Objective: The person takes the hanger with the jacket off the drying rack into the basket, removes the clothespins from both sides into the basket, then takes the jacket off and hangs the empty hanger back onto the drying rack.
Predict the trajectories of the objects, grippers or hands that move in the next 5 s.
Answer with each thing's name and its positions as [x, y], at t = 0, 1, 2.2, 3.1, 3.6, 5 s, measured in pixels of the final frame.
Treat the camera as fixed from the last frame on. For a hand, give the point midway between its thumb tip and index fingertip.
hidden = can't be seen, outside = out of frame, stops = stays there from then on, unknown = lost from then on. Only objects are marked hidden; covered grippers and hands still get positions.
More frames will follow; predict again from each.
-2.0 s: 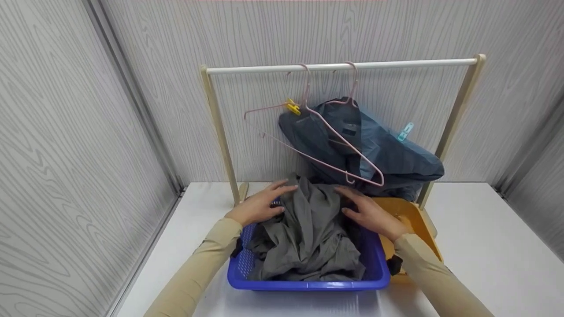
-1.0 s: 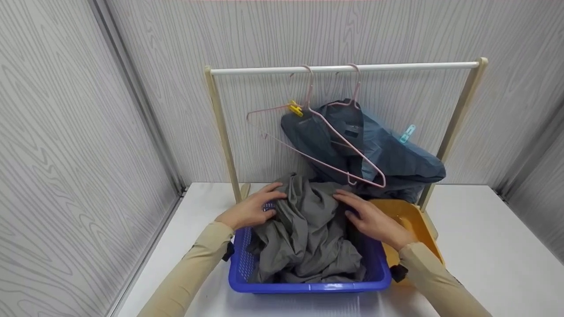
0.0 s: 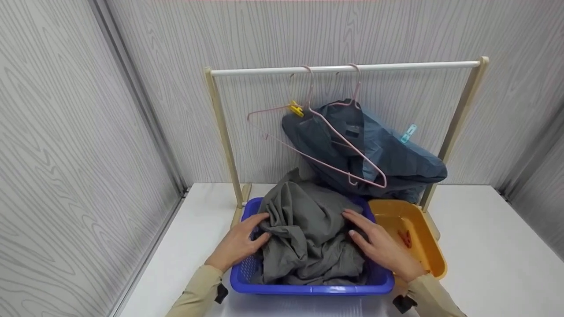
gray garment: [309, 236] [309, 240] [306, 242] [306, 250] [307, 253] [309, 240]
blue plastic basket: [311, 252] [311, 252] [311, 252] [311, 252] [311, 253] [315, 241]
left hand: [267, 220] [257, 236] [266, 216] [257, 249] [256, 227] [241, 200]
right hand: [342, 219] [356, 245] [333, 230] [347, 224] [351, 222] [367, 212]

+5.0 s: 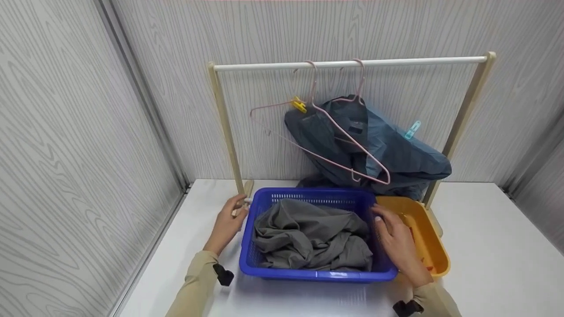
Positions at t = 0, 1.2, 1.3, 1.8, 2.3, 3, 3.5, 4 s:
blue jacket: [370, 148] [370, 148] [370, 148] [370, 145] [371, 147] [381, 147] [382, 163] [379, 176]
pink wire hanger: [357, 100] [357, 100] [357, 100] [358, 97] [359, 98] [379, 94] [390, 115] [383, 137]
yellow clothespin: [300, 105] [300, 105] [300, 105] [300, 105] [300, 107] [311, 99] [318, 119] [316, 144]
light blue clothespin: [412, 130] [412, 130] [412, 130] [416, 123] [418, 126] [442, 125] [449, 148] [443, 164]
left hand: [244, 196] [230, 150] [230, 150] stops
right hand: [370, 208] [396, 212] [406, 203] [429, 145] [427, 140] [451, 142] [458, 162] [453, 178]

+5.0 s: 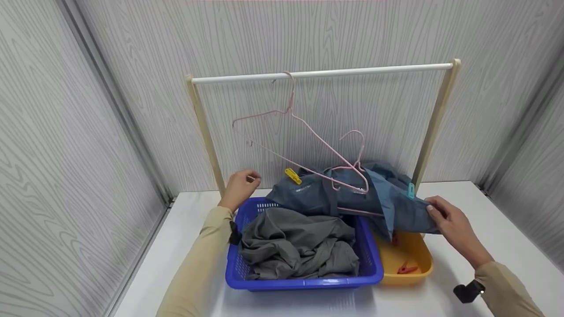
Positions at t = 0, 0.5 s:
left hand: [258, 175] [281, 188]

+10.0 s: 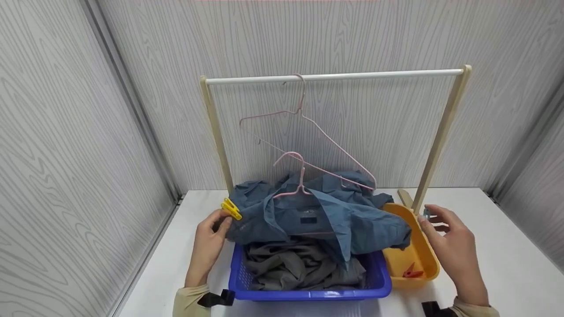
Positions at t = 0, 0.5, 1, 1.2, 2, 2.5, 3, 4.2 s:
pink wire hanger: [300, 190] [303, 193] [304, 190] [303, 190] [306, 191] [312, 195] [313, 195] [315, 185]
yellow clothespin: [231, 209] [234, 209] [235, 210] [235, 211] [236, 210] [234, 209] [236, 210] [289, 209]
light blue clothespin: [426, 214] [409, 255] stops
right hand: [418, 207] [415, 210] [391, 210] [371, 206] [242, 207] [227, 201] [231, 204] [287, 204]

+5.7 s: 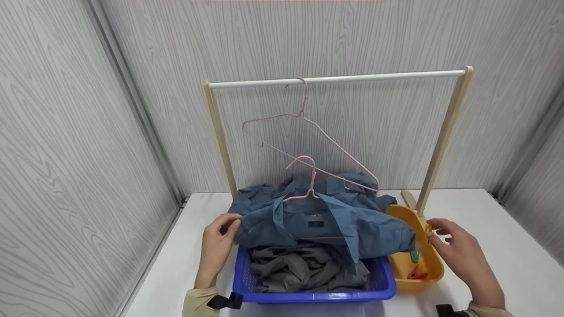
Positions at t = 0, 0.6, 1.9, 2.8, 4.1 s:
pink wire hanger: [311, 194] [313, 195] [317, 196] [332, 209] [344, 203]
yellow clothespin: [429, 230] [397, 257] [397, 257] hidden hidden
left hand: [238, 215] [240, 215] [242, 215] [249, 217] [266, 217]
right hand: [422, 221] [333, 264] [308, 286] [366, 222] [392, 219]

